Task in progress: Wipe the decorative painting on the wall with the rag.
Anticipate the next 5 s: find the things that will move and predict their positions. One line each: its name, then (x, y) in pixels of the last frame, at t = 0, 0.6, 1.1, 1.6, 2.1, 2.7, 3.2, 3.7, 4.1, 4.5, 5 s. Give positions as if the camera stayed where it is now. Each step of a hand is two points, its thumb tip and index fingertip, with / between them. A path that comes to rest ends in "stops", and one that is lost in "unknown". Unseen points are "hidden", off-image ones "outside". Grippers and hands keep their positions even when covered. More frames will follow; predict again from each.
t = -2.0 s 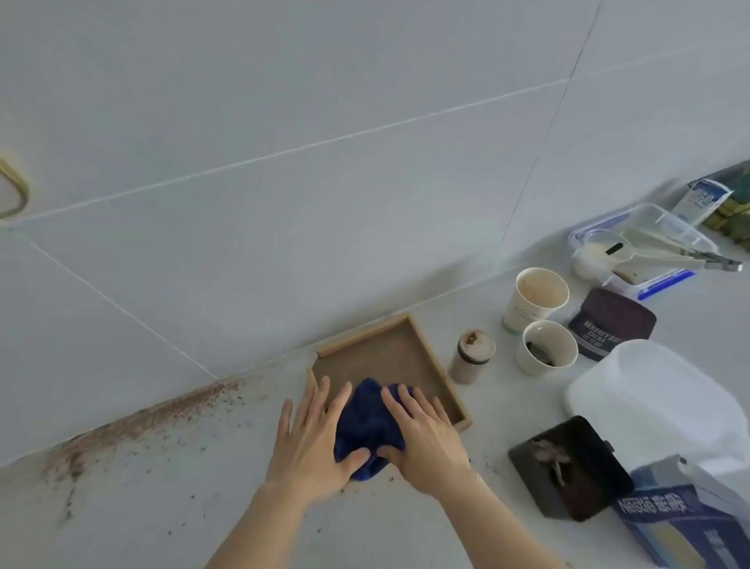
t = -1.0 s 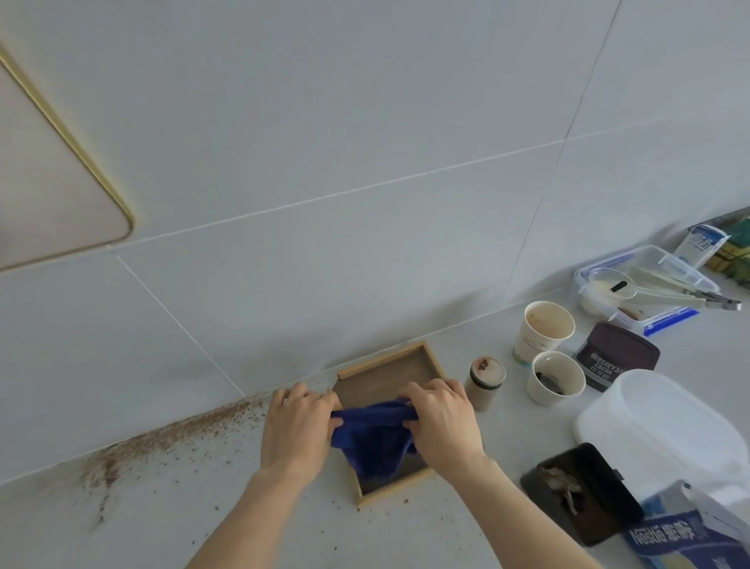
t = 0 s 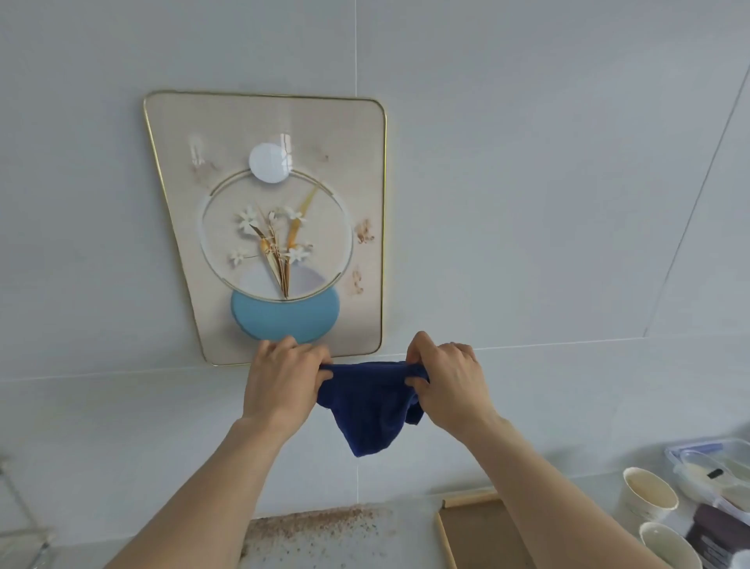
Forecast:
dark blue rag: (371, 402) (340, 361) (363, 337) (352, 283) (356, 299) (355, 295) (374, 331) (356, 241) (363, 247) (366, 226) (373, 300)
left hand: (329, 359)/(326, 360) (317, 328)/(317, 331) (316, 310)/(321, 285) (314, 266)/(317, 224) (320, 267)/(319, 224) (321, 267)/(317, 226) (326, 270)/(316, 224) stops
right hand: (425, 370)/(419, 359) (367, 321)/(365, 328) (370, 310)/(375, 283) (358, 289)/(353, 275) (359, 296)/(359, 277) (368, 294)/(364, 278) (386, 338)/(372, 316) (355, 242)/(358, 217) (374, 246)/(356, 235) (377, 221)/(368, 205) (394, 314)/(367, 290)

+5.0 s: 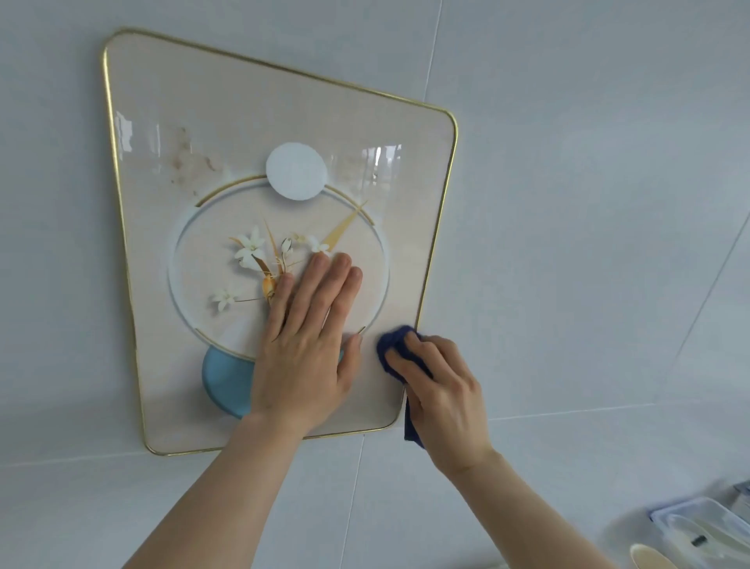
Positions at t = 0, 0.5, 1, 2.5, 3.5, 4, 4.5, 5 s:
dark blue rag: (403, 364) (433, 261) (369, 200) (393, 274) (193, 212) (189, 143) (209, 210) (176, 166)
left hand: (349, 323)/(344, 260) (353, 280)/(339, 201) (345, 277)/(316, 193) (339, 279)/(313, 199) (224, 284)/(105, 162) (220, 284)/(110, 171) (220, 280)/(111, 168) (226, 285)/(111, 172)
right hand: (425, 382)/(396, 350) (430, 250)/(432, 212) (368, 210)/(354, 181) (406, 272)/(384, 257) (194, 225)/(165, 197) (208, 132)/(172, 100) (223, 196)/(190, 169) (175, 165)/(145, 144)

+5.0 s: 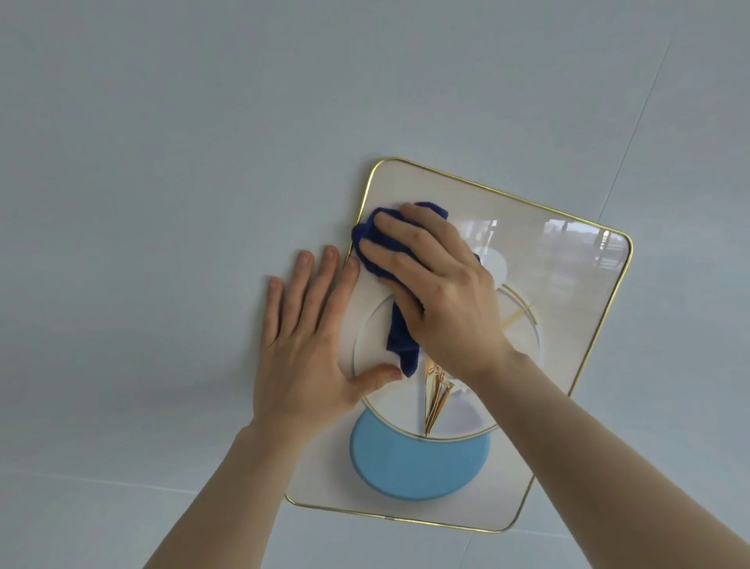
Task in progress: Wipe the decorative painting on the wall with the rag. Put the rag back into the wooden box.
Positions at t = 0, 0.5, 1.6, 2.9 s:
dark blue rag: (396, 258) (443, 302) outside outside
left hand: (402, 360)/(341, 255) (400, 361)/(341, 254) outside/(539, 502) outside
right hand: (396, 257)/(376, 238) (454, 306)/(431, 280) outside outside

